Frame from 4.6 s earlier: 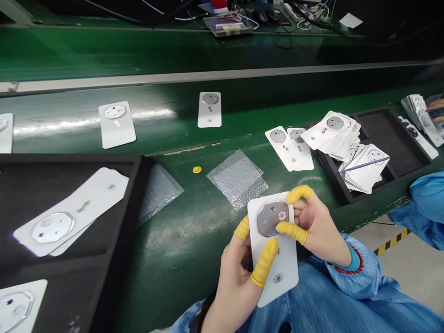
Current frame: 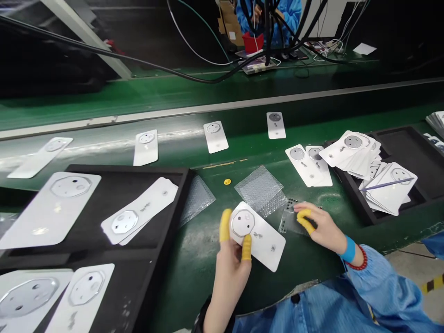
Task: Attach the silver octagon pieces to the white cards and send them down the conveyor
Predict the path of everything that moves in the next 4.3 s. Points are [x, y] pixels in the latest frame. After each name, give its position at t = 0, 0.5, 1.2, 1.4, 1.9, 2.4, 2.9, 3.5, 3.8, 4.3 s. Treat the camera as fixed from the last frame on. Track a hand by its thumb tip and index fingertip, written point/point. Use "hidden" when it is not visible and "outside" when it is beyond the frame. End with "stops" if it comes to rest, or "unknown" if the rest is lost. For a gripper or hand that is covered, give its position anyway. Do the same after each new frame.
white card with silver octagon: [257, 236] [299, 248] [304, 253] [306, 258] [308, 252] [311, 260] [312, 266] [312, 266] [309, 261] [309, 269]
clear sheet with black dot stickers: [294, 218] [294, 205] stops
left hand: [256, 236]/[235, 212] [288, 254]/[295, 251] [294, 257]/[301, 259] [295, 260]/[298, 258] [295, 259]/[305, 260] [300, 264]/[302, 260] [308, 263]/[309, 268] [305, 256]/[301, 267] [303, 257]/[303, 262] [303, 252]/[299, 230]
right hand: [301, 220]/[295, 220] [297, 234]/[294, 235] [300, 237]/[308, 212] [304, 238]/[307, 211] [302, 241]/[308, 211] [301, 239]/[306, 216] [302, 239]/[306, 215] [302, 237]/[305, 213] [299, 234]/[301, 212] [304, 227]/[297, 210]

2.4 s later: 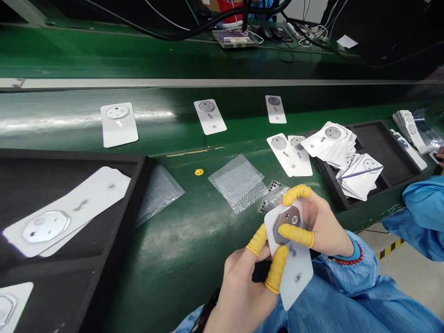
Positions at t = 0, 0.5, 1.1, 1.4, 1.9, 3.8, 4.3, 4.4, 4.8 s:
white card with silver octagon: [275, 109] [275, 109] [275, 109] [275, 109] [275, 109] [275, 109] [297, 97] [299, 96] [306, 97]
left hand: [279, 255]/[281, 252] [286, 254]/[288, 260] [284, 248]/[279, 259] [282, 249]/[281, 253] [282, 243]/[278, 222] unknown
right hand: [280, 231]/[286, 207] [281, 231]/[285, 206] [281, 229]/[285, 204] [278, 226]/[281, 203] [284, 219]/[277, 201] [283, 116]/[287, 110] unknown

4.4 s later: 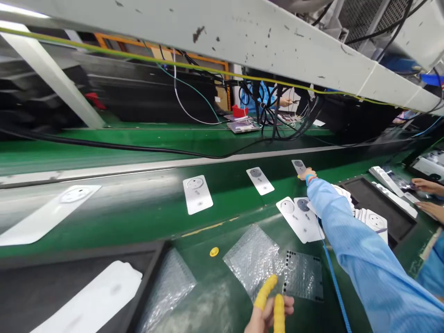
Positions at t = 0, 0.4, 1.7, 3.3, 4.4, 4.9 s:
white card with silver octagon: [300, 168] [307, 170] [312, 215] hidden hidden hidden
white card with silver octagon: [260, 180] [260, 180] hidden [294, 223] stops
white card with silver octagon: [198, 194] [198, 194] [198, 194] [198, 194] [198, 194] [246, 185]
right hand: [300, 172]/[304, 171] [301, 169]/[304, 168] [313, 248]/[305, 235] [288, 309]/[286, 320] unknown

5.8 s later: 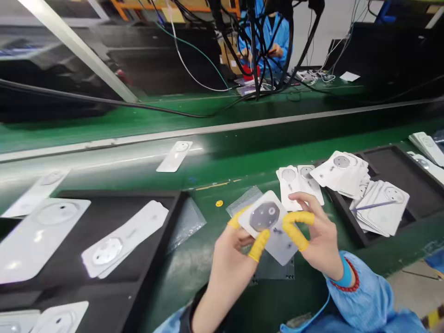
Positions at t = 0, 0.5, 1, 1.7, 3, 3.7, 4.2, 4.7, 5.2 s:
white card with silver octagon: [272, 228] [287, 316] outside outside hidden [277, 299] [276, 297] [276, 305] [248, 298]
clear sheet with black dot stickers: [275, 265] [275, 265] [275, 265] [275, 265] [280, 257] [285, 243] [281, 244] [280, 242] [274, 239]
left hand: [269, 232]/[255, 211] [285, 284]/[282, 264] [291, 302]/[284, 273] [296, 313]/[291, 306] unknown
right hand: [287, 226]/[285, 227] [294, 272]/[297, 270] [301, 286]/[317, 253] [294, 289]/[311, 254] [295, 245]/[291, 245] [276, 257]/[273, 258] [277, 261]/[271, 260] [275, 263]/[272, 264] [282, 257]/[279, 258]

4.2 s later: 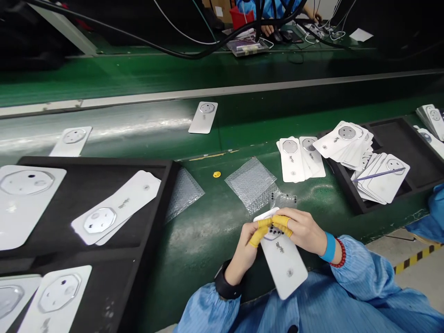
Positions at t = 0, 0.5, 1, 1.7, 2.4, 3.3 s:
white card with silver octagon: [281, 253] [283, 258] [265, 248] [282, 253] [289, 265] [292, 269]
clear sheet with black dot stickers: [283, 210] [281, 209] [279, 202] stops
left hand: [270, 229]/[270, 228] [273, 217]/[270, 234] [255, 239]/[241, 216] [277, 261]/[284, 252] [286, 259]/[292, 248] [289, 255]/[293, 238]
right hand: [279, 225]/[273, 225] [276, 227]/[272, 228] [286, 220]/[283, 221] [282, 241]/[292, 224] [284, 246]/[291, 222] [280, 238]/[286, 213]

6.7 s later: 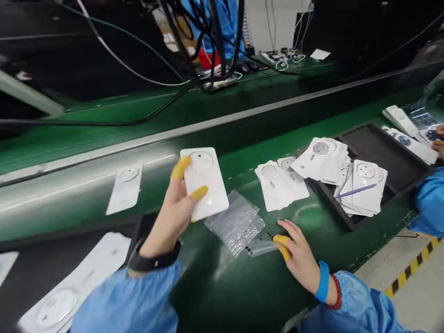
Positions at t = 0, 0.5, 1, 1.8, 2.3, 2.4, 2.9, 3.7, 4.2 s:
white card with silver octagon: [205, 183] [249, 264] [256, 272] [254, 270] [256, 268] [254, 269] [257, 269] [250, 301] [246, 304]
clear sheet with black dot stickers: [263, 243] [271, 261] [272, 286] [266, 253] [262, 244] [265, 244] [273, 241] [268, 263] [268, 263]
left hand: [208, 181]/[205, 172] [250, 257]/[256, 259] [243, 259]/[253, 262] [257, 264]/[260, 262] [251, 266]/[256, 277] [252, 266]/[256, 278] [255, 262]/[256, 279] [265, 313]/[255, 292] [253, 322]/[249, 309]
right hand: [285, 244]/[274, 239] [287, 270]/[273, 229] [298, 293]/[274, 245] [285, 239]/[275, 234] [260, 269]/[251, 269] [263, 271]/[256, 277] [263, 266]/[261, 272] [252, 281]/[247, 288] [249, 293]/[257, 276]

